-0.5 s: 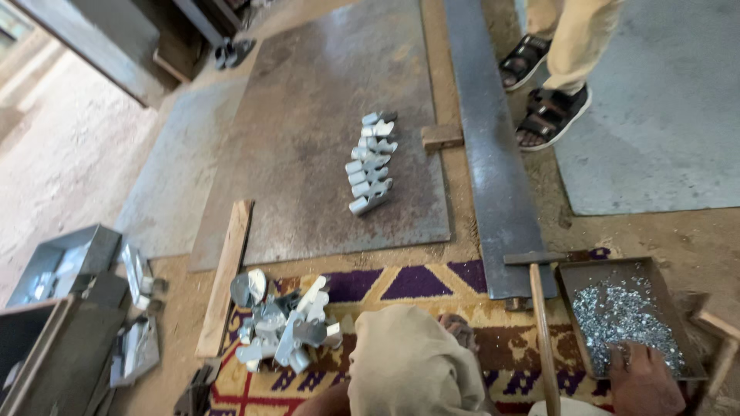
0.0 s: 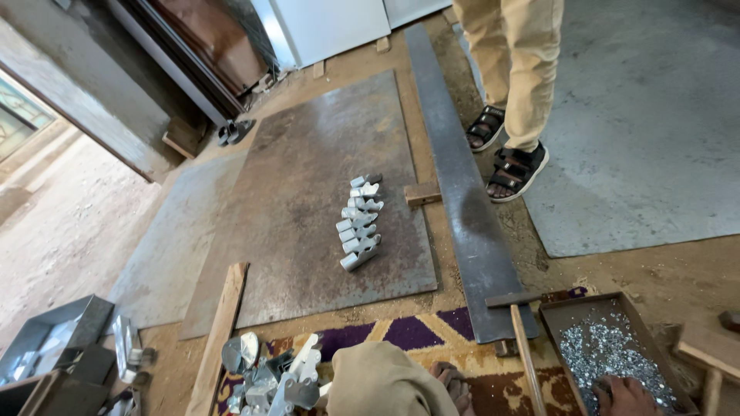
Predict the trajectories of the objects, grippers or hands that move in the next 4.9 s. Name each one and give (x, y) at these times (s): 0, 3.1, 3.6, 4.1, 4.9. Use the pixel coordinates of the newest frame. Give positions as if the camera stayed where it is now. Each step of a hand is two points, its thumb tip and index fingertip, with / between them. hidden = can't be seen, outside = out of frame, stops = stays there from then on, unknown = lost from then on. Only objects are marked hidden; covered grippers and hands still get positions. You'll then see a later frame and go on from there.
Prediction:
silver metal tube bracket with lobed flanges: hidden (289, 407) outside (298, 408) (455, 341)
left hand: (339, 373)/(329, 365) (318, 399)/(308, 404) (327, 414)/outside (309, 413)/(297, 413) (469, 359)/(469, 336)

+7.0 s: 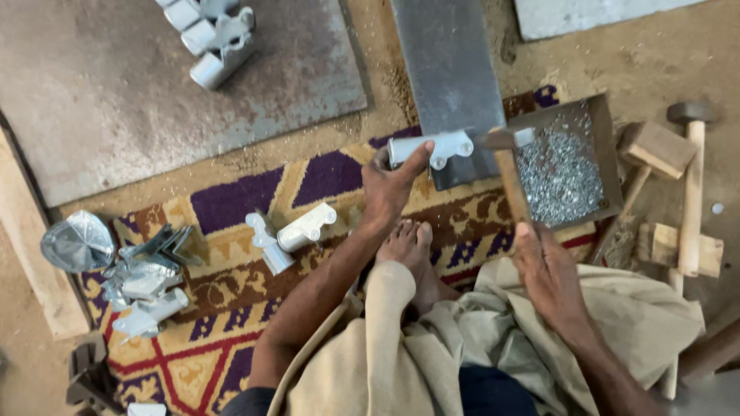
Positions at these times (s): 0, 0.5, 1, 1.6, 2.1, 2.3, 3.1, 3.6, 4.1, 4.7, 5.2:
wooden-handled cross-peen hammer: (512, 185) (639, 161) (500, 179) (499, 177) (499, 177) (499, 177) (515, 179) (493, 180) (491, 173) (545, 180) (494, 171)
silver metal tube bracket with lobed flanges: (430, 149) (423, 134) (407, 127) (382, 130) (379, 126) (387, 124) (440, 120) (443, 125) (446, 121) (445, 123) (380, 125)
left hand: (426, 149)/(413, 149) (414, 134)/(407, 133) (397, 125)/(401, 127) (370, 130)/(376, 129) (362, 126)/(366, 126) (367, 127)/(367, 128) (411, 128)/(410, 130) (423, 132)/(412, 132) (426, 132)/(413, 132) (425, 129)/(413, 129) (345, 106)/(360, 116)
right hand: (521, 231)/(517, 243) (579, 242)/(560, 246) (499, 211)/(492, 237) (558, 192)/(560, 189) (529, 174)/(534, 168) (457, 151)/(466, 141) (517, 219)/(513, 241) (510, 221)/(507, 233) (504, 216)/(508, 218) (533, 230)/(526, 238) (508, 207)/(496, 232)

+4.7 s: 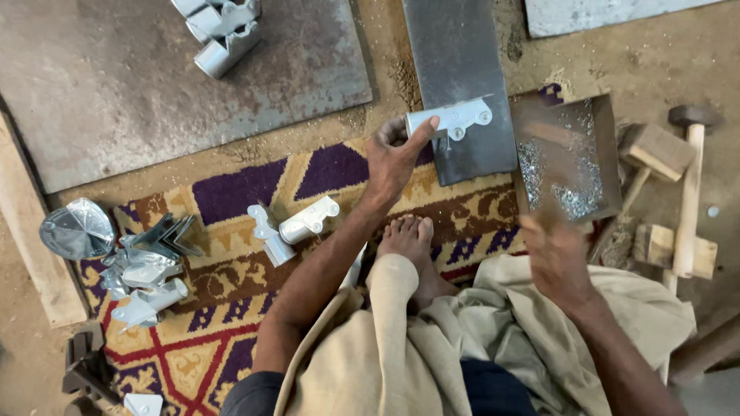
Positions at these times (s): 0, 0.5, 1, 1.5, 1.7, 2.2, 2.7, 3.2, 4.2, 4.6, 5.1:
wooden-handled cross-peen hammer: (548, 179) (496, 169) (504, 174) (504, 174) (504, 174) (504, 174) (515, 185) (520, 189) (593, 170) (504, 186) (492, 180)
silver metal tube bracket with lobed flanges: (449, 119) (385, 120) (388, 143) (400, 140) (401, 140) (419, 140) (428, 138) (435, 138) (437, 138) (437, 138) (370, 138)
left hand: (429, 125)/(416, 125) (349, 99)/(364, 110) (370, 116)/(378, 117) (399, 122)/(390, 123) (398, 119)/(391, 122) (417, 120)/(404, 125) (417, 115)/(411, 127) (434, 117)/(419, 128) (441, 116)/(420, 126) (440, 118)/(424, 132) (347, 114)/(356, 112)
right hand: (533, 228)/(526, 235) (508, 205)/(496, 230) (552, 208)/(557, 205) (550, 182)/(587, 163) (480, 155)/(507, 121) (493, 189)/(530, 171) (517, 225)/(513, 244) (521, 234)/(514, 244) (557, 238)/(538, 244) (503, 224)/(499, 238) (537, 196)/(551, 189)

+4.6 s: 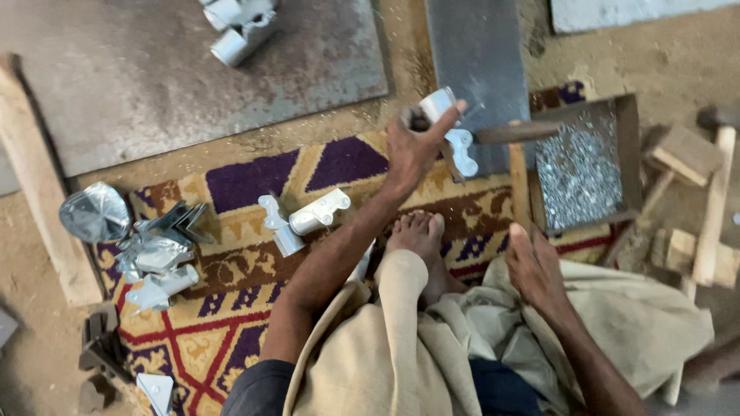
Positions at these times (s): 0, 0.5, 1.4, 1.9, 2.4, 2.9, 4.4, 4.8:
wooden-handled cross-peen hammer: (519, 185) (507, 178) (507, 178) (516, 172) (536, 190) (542, 184) (513, 183) (513, 183)
silver metal tube bracket with lobed flanges: (452, 133) (384, 131) (408, 118) (434, 121) (443, 120) (445, 116) (300, 49) (300, 49)
left hand: (456, 113)/(439, 127) (362, 106)/(371, 104) (401, 118)/(398, 110) (424, 118)/(419, 111) (440, 121)/(424, 118) (448, 116)/(433, 115) (335, 96)/(320, 82) (328, 228)/(321, 192)
right hand: (516, 224)/(511, 237) (552, 196)/(567, 189) (494, 150)/(526, 114) (507, 204)/(521, 204) (541, 229)/(529, 250) (521, 222)/(532, 224) (545, 192)/(534, 206) (566, 203)/(571, 209)

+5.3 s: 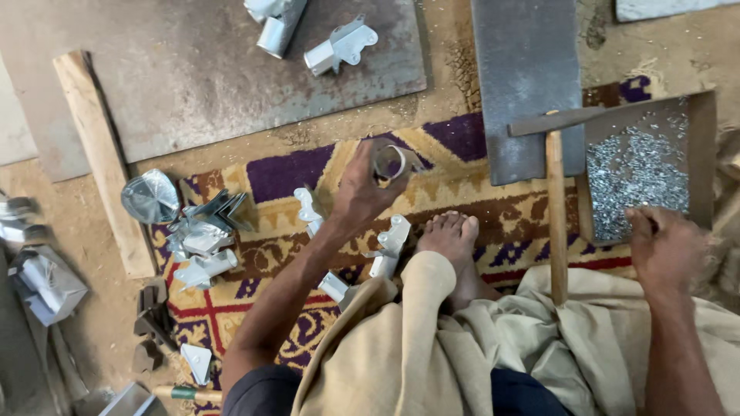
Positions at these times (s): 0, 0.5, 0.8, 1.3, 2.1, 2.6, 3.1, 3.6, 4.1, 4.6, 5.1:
wooden-handled cross-peen hammer: (556, 187) (556, 187) (556, 187) (556, 185) (607, 207) (581, 200) (575, 187) (581, 180) hidden hidden (564, 166)
silver metal tube bracket with lobed flanges: (390, 163) (401, 150) (423, 148) (453, 139) (485, 139) (485, 140) (483, 133) (488, 126) (423, 127) (431, 132) (421, 135)
left hand: (407, 175)/(392, 146) (399, 149)/(388, 142) (411, 142)/(416, 144) (438, 139)/(441, 139) (472, 139)/(460, 135) (476, 136)/(464, 134) (475, 126)/(464, 122) (461, 132)/(478, 108) (419, 99)/(410, 114) (421, 110)/(396, 129) (415, 111)/(411, 114)
right hand: (629, 216)/(635, 218) (630, 199)/(635, 194) (535, 155)/(548, 149) (539, 209)/(568, 204) (598, 252)/(575, 266) (574, 233)/(568, 238) (561, 232)/(560, 249) (563, 213)/(550, 208) (384, 134)/(385, 135) (411, 130)/(410, 130) (590, 105)/(592, 98)

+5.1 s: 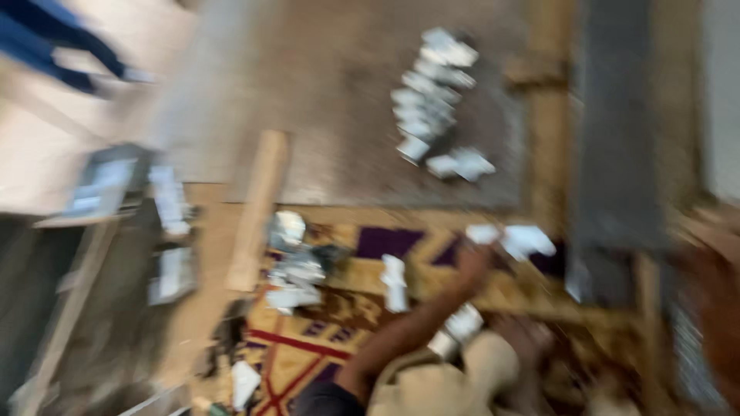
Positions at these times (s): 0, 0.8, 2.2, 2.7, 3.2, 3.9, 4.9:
wooden-handled cross-peen hammer: (650, 306) (650, 306) (661, 346) (635, 325) (662, 332) (656, 350) (660, 347)
silver metal tube bracket with lobed flanges: (511, 240) (533, 231) (592, 254) (595, 254) (594, 255) (595, 255) (534, 256)
left hand: (506, 227)/(501, 231) (508, 230)/(513, 232) (573, 250)/(560, 251) (575, 252)/(561, 249) (576, 252)/(564, 254) (577, 254)/(563, 257) (523, 223)/(537, 229)
right hand: (679, 257)/(682, 252) (620, 316)/(688, 305) (655, 375)/(646, 371) (638, 372)/(640, 406) (653, 361)/(677, 373) (647, 378)/(642, 414) outside

